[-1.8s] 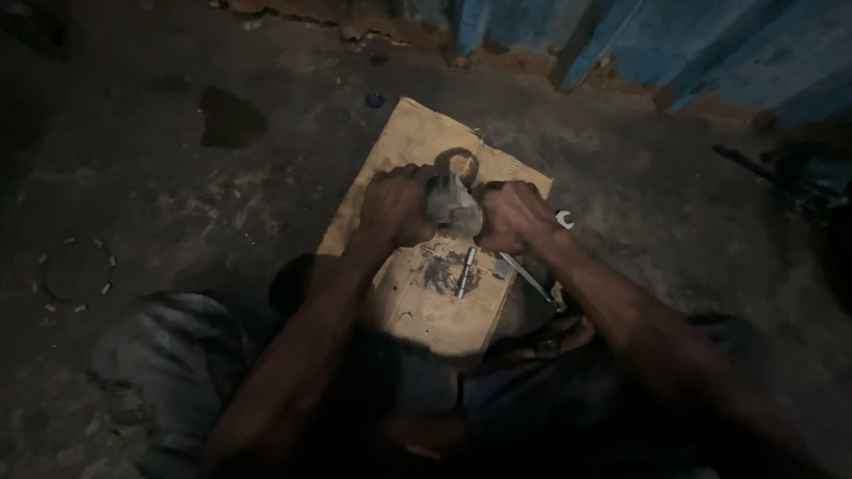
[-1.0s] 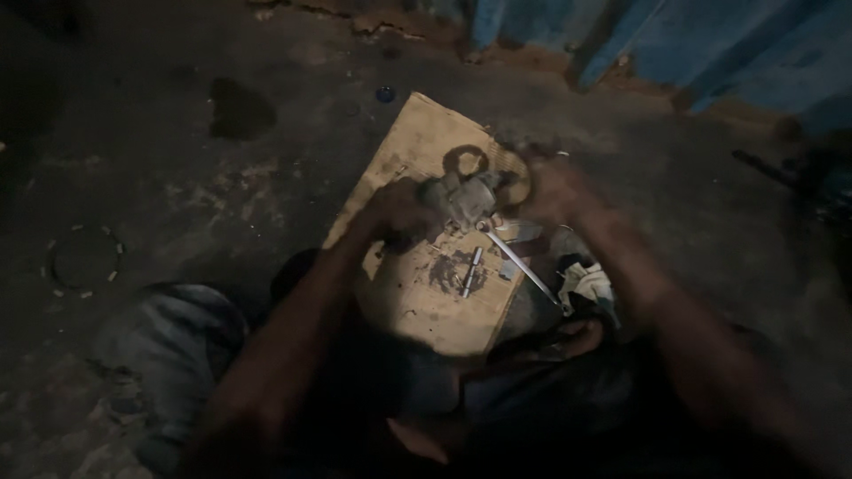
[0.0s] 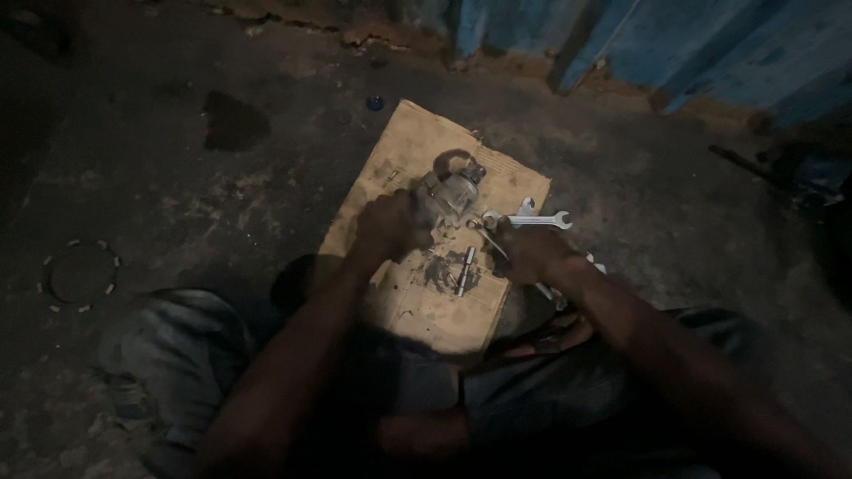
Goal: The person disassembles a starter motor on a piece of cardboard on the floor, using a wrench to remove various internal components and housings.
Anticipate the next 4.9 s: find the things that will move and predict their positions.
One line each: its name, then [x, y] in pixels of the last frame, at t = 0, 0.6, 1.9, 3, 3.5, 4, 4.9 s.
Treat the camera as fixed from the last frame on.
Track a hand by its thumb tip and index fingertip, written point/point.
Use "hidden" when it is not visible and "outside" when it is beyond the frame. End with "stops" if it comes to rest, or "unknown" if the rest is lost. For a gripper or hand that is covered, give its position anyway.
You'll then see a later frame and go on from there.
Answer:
starter motor body: [434, 201] [423, 212] [428, 213] [422, 208] [428, 227] [425, 218] [429, 214]
grey metal nose housing: [466, 177] [461, 168] [456, 153] [449, 157] [451, 146] [455, 155] [448, 166]
long offset ring wrench: [509, 257] [511, 178] hidden [507, 171] [539, 150] [478, 179] [502, 183]
left hand: [432, 239]/[408, 209] [427, 231]/[427, 225] [441, 190]/[447, 199] [419, 167]/[457, 187] [406, 230]/[439, 227] [428, 188]/[454, 203] [438, 184]/[456, 197]
right hand: [495, 264]/[502, 221] [513, 163]/[506, 167] [529, 168]/[523, 166] [503, 227]/[531, 193] [537, 165]/[546, 169] [507, 206]/[507, 184] [524, 212]/[533, 206]

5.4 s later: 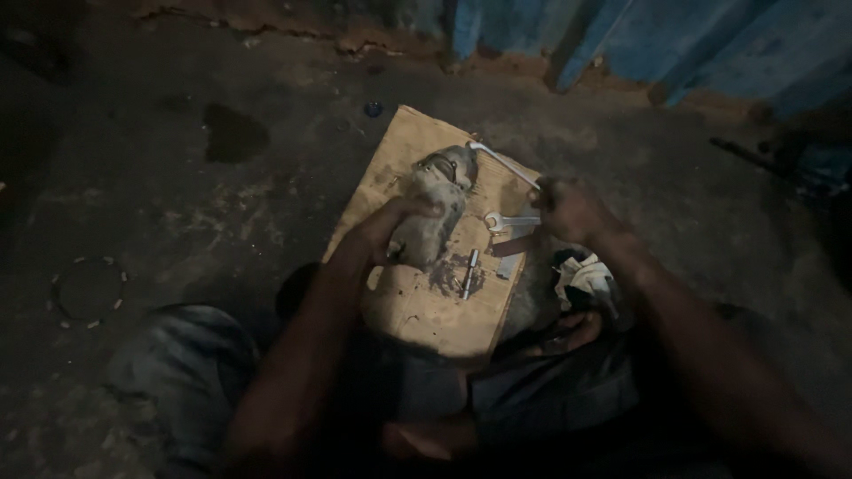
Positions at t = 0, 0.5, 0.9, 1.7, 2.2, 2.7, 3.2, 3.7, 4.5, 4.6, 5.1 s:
starter motor body: [423, 229] [423, 235] [422, 229] [407, 221] [383, 211] stops
grey metal nose housing: [447, 168] [463, 91] stops
starter drive gear and shaft assembly: hidden [470, 202] [464, 211] [509, 188] [464, 194] [472, 192] stops
long offset ring wrench: [524, 177] [531, 274] stops
left hand: [433, 213]/[433, 212] [417, 271]/[437, 215] [417, 266]/[436, 215] [417, 223]/[415, 189] [464, 214]/[463, 180] [462, 215]/[461, 177] [465, 213]/[468, 176] [459, 204]/[460, 163] [461, 203]/[462, 165] stops
right hand: [532, 203]/[537, 195] [517, 172]/[512, 171] [478, 204]/[478, 206] [515, 188]/[514, 177] [480, 189]/[476, 185] [478, 223]/[481, 174] [478, 202]/[480, 188] [485, 220]/[485, 156] [480, 212]/[477, 168] [480, 213]/[481, 169] [479, 204]/[482, 170]

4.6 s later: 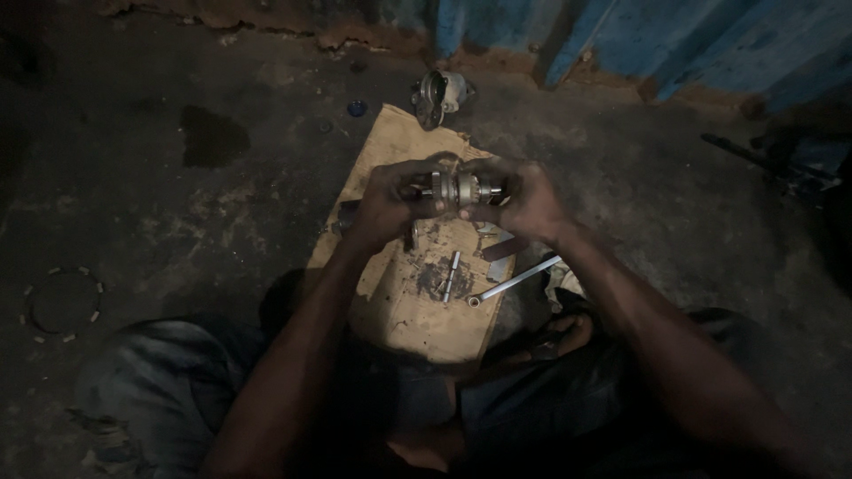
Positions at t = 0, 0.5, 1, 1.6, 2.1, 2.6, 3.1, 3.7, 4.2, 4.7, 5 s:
starter drive gear and shaft assembly: [457, 190] [454, 190] [462, 183] [459, 187] [457, 196] [455, 190] [458, 202] stops
left hand: [445, 207]/[444, 168] [446, 209]/[451, 171] [433, 188]/[448, 170] [424, 162]/[455, 175] [438, 169]/[456, 203] [422, 160]/[451, 169] [441, 173]/[453, 204] [442, 180]/[450, 209] [440, 180]/[448, 210] [439, 180]/[448, 211] [433, 180]/[445, 197]
right hand: [465, 217]/[465, 172] [464, 208]/[466, 172] [467, 209]/[472, 167] [468, 218]/[466, 162] [473, 212]/[480, 165] [467, 210]/[463, 165] [466, 206]/[462, 183] [465, 236]/[452, 186] [472, 234]/[458, 176] [486, 163]/[469, 185] [473, 197]/[468, 175]

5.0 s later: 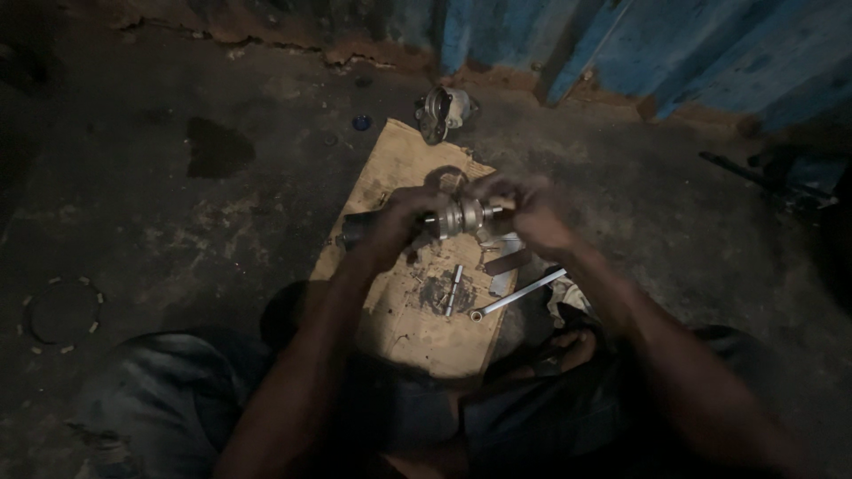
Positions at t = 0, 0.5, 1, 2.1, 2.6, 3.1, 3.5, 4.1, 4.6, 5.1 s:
starter motor body: [370, 230] [370, 230] [395, 241] [413, 231] [423, 248] [417, 244] [421, 244] [428, 241] stops
starter drive gear and shaft assembly: [461, 217] [469, 218] [501, 197] [502, 207] stops
long offset ring wrench: [520, 293] [520, 293] [520, 293] [520, 293] [520, 293] [520, 293] [520, 293] [520, 293] [523, 296] [540, 253]
slim socket with extension: [454, 290] [454, 290] [454, 290] [483, 258] [480, 206] [468, 223] [456, 228] [467, 225] stops
left hand: [437, 195]/[448, 212] [426, 179]/[420, 199] [399, 260]/[398, 217] [421, 242]/[391, 183] [425, 268]/[408, 242] [412, 268]/[415, 227] [447, 259]/[447, 217] [446, 233]/[441, 229] [442, 240]/[446, 225] [449, 233]/[439, 230]
right hand: [476, 212]/[471, 190] [476, 210]/[469, 206] [517, 201]/[511, 183] [507, 245]/[499, 246] [508, 192]/[502, 201] [489, 205]/[486, 207] [479, 209]/[479, 211] [495, 238]/[493, 223] [484, 294]/[475, 282] [498, 214]/[490, 227]

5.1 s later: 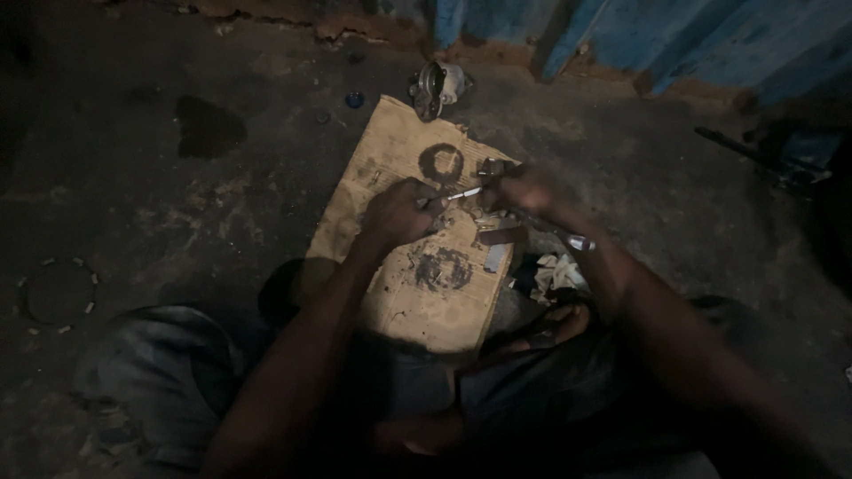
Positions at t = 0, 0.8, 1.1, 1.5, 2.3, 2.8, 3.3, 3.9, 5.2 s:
long offset ring wrench: [537, 222] [523, 233] [525, 248] [520, 260] [504, 244] [535, 201] [517, 223] [512, 242] [507, 240]
left hand: [444, 204]/[434, 202] [444, 244]/[442, 176] [429, 232]/[421, 218] [434, 224]/[427, 210] [443, 208]/[451, 185] [440, 209]/[439, 201] [449, 205]/[446, 189] [445, 195]/[440, 199] [446, 197]/[441, 196]
right hand: [494, 184]/[485, 198] [472, 207]/[480, 184] [481, 231]/[487, 191] [469, 237]/[492, 192] [478, 198]/[498, 153] [494, 183]/[494, 195] [482, 218]/[488, 175] [491, 202]/[498, 175] [484, 187]/[481, 186]

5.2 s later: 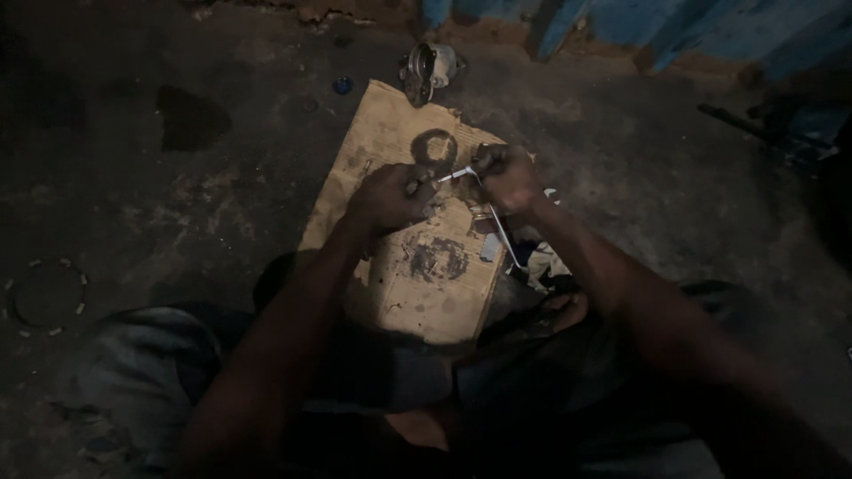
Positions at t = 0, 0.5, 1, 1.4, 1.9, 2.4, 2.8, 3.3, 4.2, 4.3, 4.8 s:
long offset ring wrench: [499, 226] [526, 178] [521, 199] [507, 216] [519, 154] [498, 220] [520, 175] [514, 212] [512, 141] [515, 140] [495, 219]
left hand: [436, 184]/[432, 183] [435, 187]/[428, 195] [431, 181]/[430, 192] [433, 188]/[435, 183] [431, 190]/[423, 199] [433, 190]/[424, 188] [431, 190]/[424, 197] [430, 191]/[420, 196] [427, 190]/[422, 193] [424, 191]/[420, 196] [430, 186]/[426, 188]
right hand: [475, 172]/[472, 172] [491, 158]/[486, 167] [485, 182]/[471, 168] [481, 159]/[480, 156] [490, 161]/[485, 171] [476, 175]/[474, 172] [479, 166]/[482, 173] [478, 185]/[469, 168] [482, 154]/[476, 164] [480, 150]/[476, 161] [478, 176]/[477, 173]

